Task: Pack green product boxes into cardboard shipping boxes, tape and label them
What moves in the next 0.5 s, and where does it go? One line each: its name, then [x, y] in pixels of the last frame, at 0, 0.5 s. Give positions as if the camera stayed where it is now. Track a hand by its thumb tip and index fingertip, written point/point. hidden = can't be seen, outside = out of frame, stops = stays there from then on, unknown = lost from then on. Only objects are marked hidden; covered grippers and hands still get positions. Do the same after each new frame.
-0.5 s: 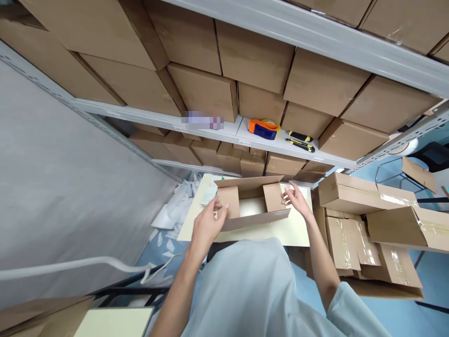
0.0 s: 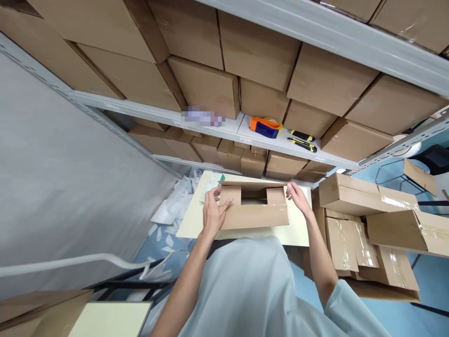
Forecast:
left hand: [230, 197]/[220, 185] [229, 198]/[228, 197]
right hand: [288, 184]/[285, 188] [286, 205]/[284, 198]

